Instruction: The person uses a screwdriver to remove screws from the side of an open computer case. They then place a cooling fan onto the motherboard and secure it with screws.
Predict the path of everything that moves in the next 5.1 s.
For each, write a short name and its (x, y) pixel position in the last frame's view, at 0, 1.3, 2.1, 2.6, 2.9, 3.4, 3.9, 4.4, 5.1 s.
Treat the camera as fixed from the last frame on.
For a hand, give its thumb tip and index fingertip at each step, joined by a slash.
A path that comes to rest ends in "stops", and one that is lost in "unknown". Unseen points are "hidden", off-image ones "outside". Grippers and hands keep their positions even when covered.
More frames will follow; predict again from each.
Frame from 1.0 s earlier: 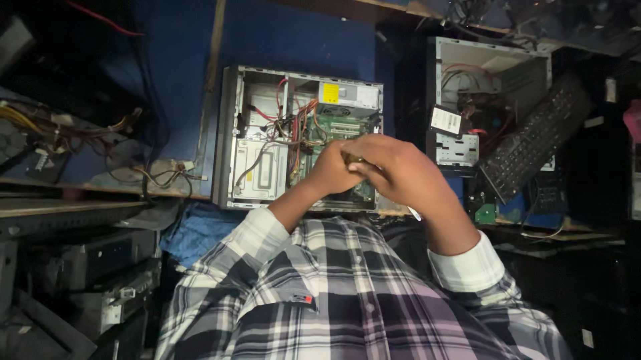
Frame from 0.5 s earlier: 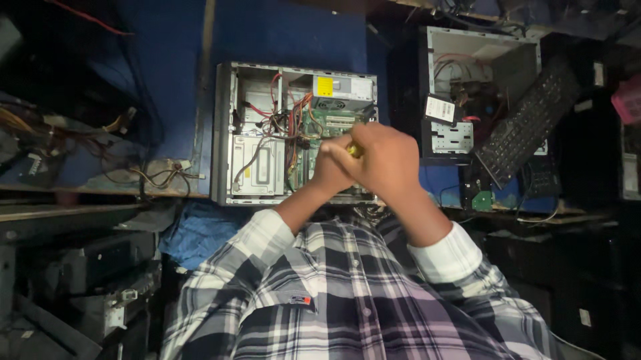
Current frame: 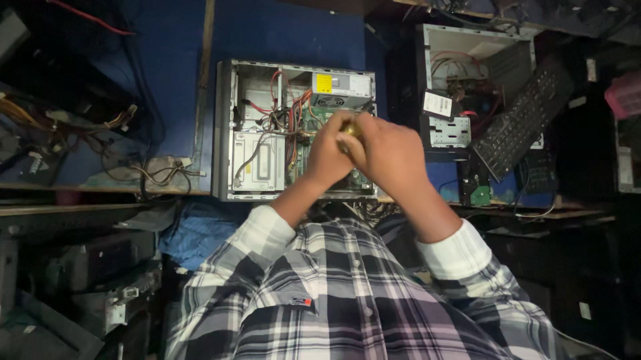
yellow-handled screwdriver: (349, 132) (333, 130) (335, 131) (338, 131) (340, 130) (342, 125) (339, 127) (343, 130) (339, 122)
left hand: (365, 145)/(358, 125) (353, 136)/(350, 129) (361, 142)/(358, 136) (362, 133)/(350, 129) (358, 144)/(356, 136) (362, 146)/(349, 127) (353, 140)/(346, 122) (363, 144)/(360, 138) (357, 135)/(345, 132)
right hand: (341, 138)/(357, 126) (337, 145)/(336, 116) (331, 142)/(336, 119) (323, 118)/(353, 124) (337, 143)/(337, 119) (323, 128)/(350, 130) (325, 133)/(337, 117) (338, 145)/(339, 123) (325, 137)/(345, 122)

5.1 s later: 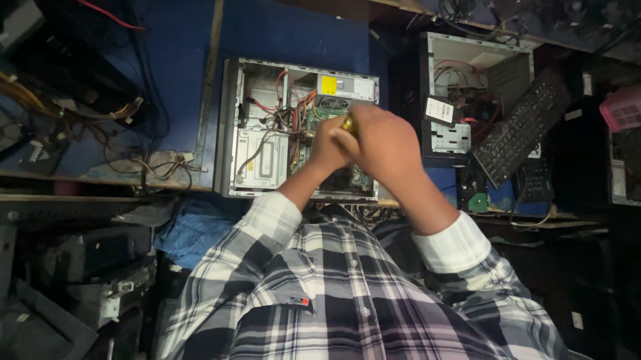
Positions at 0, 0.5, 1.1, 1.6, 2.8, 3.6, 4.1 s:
yellow-handled screwdriver: (348, 124) (350, 134) (341, 123) (337, 151) (346, 189) stops
left hand: (364, 138)/(352, 134) (371, 145)/(361, 115) (356, 133)/(353, 123) (327, 167)/(333, 139) (336, 200)/(340, 180) (342, 202)/(344, 186) (338, 200)/(343, 180)
right hand: (334, 137)/(354, 123) (360, 130)/(366, 121) (332, 135)/(350, 122) (331, 161)/(337, 141) (343, 201)/(347, 177) (336, 200)/(361, 188) (347, 206)/(349, 184)

